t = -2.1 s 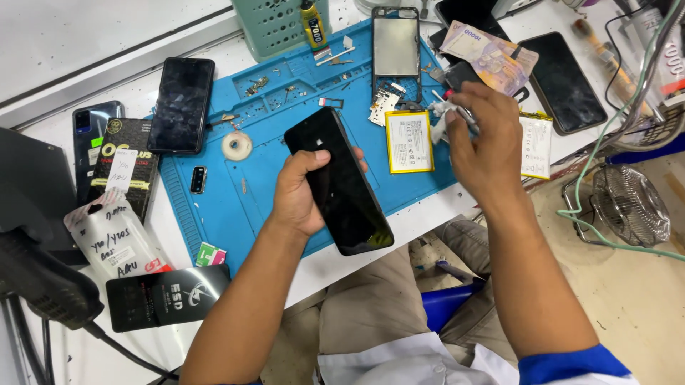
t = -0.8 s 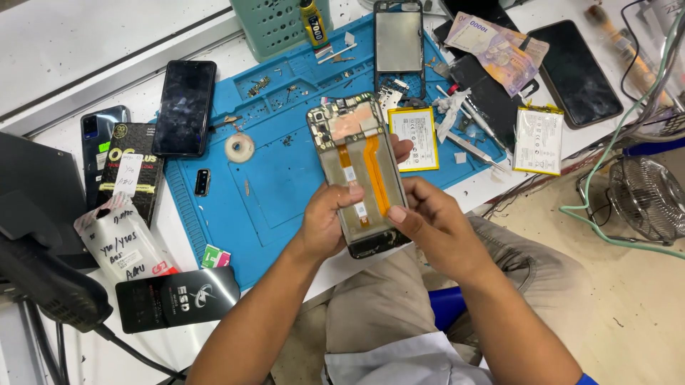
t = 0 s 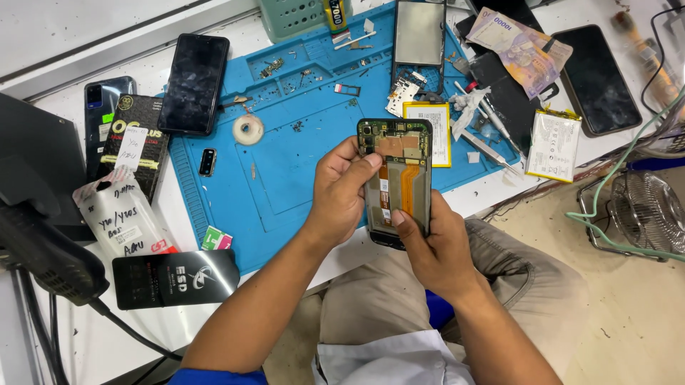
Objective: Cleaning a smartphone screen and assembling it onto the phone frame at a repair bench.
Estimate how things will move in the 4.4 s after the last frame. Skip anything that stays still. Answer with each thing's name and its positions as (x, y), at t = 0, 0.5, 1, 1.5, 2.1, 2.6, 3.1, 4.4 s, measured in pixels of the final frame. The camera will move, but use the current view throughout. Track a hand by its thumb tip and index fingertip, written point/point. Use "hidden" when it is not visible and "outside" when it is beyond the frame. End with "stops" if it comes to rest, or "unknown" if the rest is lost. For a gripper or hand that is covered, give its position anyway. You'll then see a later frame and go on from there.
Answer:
opened black smartphone: (396, 183) (397, 188) (402, 191) (403, 194) (405, 198) stops
left hand: (380, 155)/(387, 143) (386, 157)/(390, 145) (392, 161)/(399, 153) (395, 161)/(401, 157) (398, 160)/(406, 157) (397, 160)/(407, 157) (399, 164)/(410, 160) (398, 168)/(407, 165)
right hand: (401, 210)/(405, 219) (399, 209)/(403, 221) (394, 212)/(395, 222) (397, 217)/(396, 222) (400, 221)/(399, 227) (397, 222)/(398, 231) (400, 220)/(399, 225) (402, 223)/(399, 225)

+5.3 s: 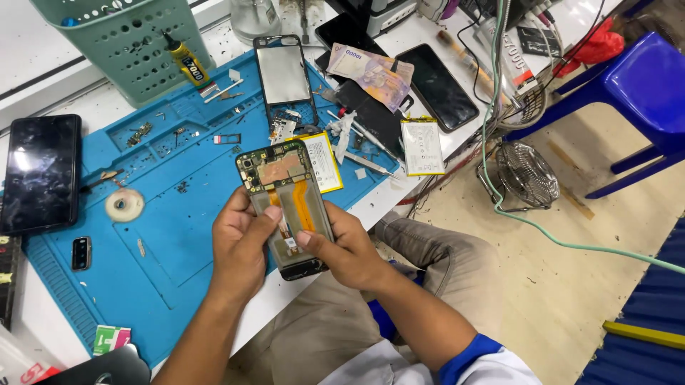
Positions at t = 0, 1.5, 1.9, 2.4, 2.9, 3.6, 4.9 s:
opened black smartphone: (286, 210) (290, 216) (286, 219) (284, 216) (237, 216) (225, 212) (237, 216)
yellow-edged phone battery: (317, 164) (317, 164) (317, 164) (317, 164) (317, 164) (310, 161) (260, 224)
left hand: (277, 210)/(273, 189) (288, 212)/(267, 243) (281, 210)/(261, 242) (275, 202)/(264, 243) (204, 200)/(248, 164) (151, 198)/(235, 160) (240, 216)/(249, 168)
right hand: (300, 229)/(304, 232) (295, 236)/(293, 234) (295, 239)/(289, 236) (290, 235)/(290, 236) (272, 222)/(272, 211) (316, 175)/(327, 152) (269, 225)/(275, 199)

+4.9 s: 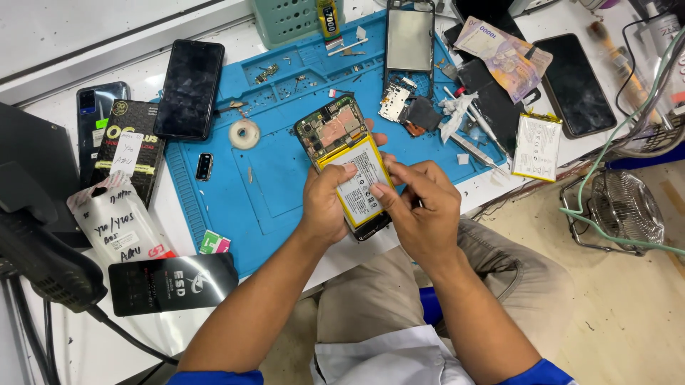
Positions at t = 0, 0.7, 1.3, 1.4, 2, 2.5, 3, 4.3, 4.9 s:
opened black smartphone: (348, 168) (363, 172) (361, 178) (362, 178) (364, 181) (365, 186) (365, 189) (363, 193) (354, 179)
yellow-edged phone battery: (359, 183) (369, 188) (369, 194) (369, 194) (372, 196) (371, 201) (372, 202) (366, 210) (361, 191)
left hand: (353, 168)/(369, 125) (370, 168)/(385, 137) (370, 160)/(367, 150) (371, 161)/(369, 148) (372, 165)/(366, 154) (373, 169)/(368, 159) (376, 175)/(370, 164) (365, 176)/(364, 161) (334, 151)/(389, 133)
right hand: (374, 185)/(388, 162) (382, 199)/(378, 199) (382, 208)/(376, 201) (383, 208)/(378, 201) (385, 211)/(380, 204) (386, 215)/(381, 209) (386, 217)/(382, 210) (382, 222)/(379, 214) (384, 198)/(374, 199)

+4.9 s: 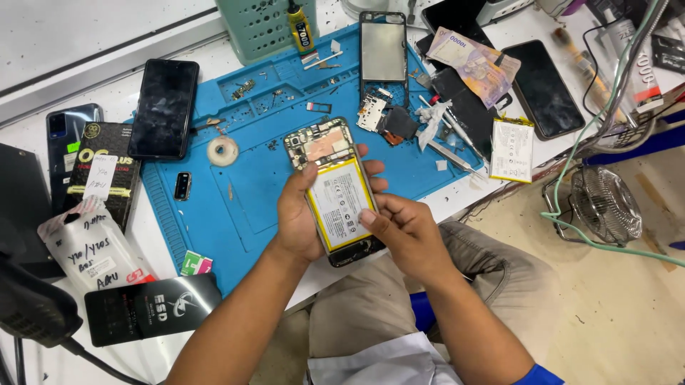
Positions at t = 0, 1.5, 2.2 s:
opened black smartphone: (335, 191) (341, 189) (352, 197)
yellow-edged phone battery: (341, 203) (347, 203) (359, 213)
metal board cover with black flap: (383, 117) (347, 154) (355, 166)
left hand: (312, 165)/(367, 144) (303, 166)/(356, 141) (353, 186)/(370, 154)
right hand: (365, 209)/(356, 210) (353, 135)/(358, 130) (360, 150)/(371, 144)

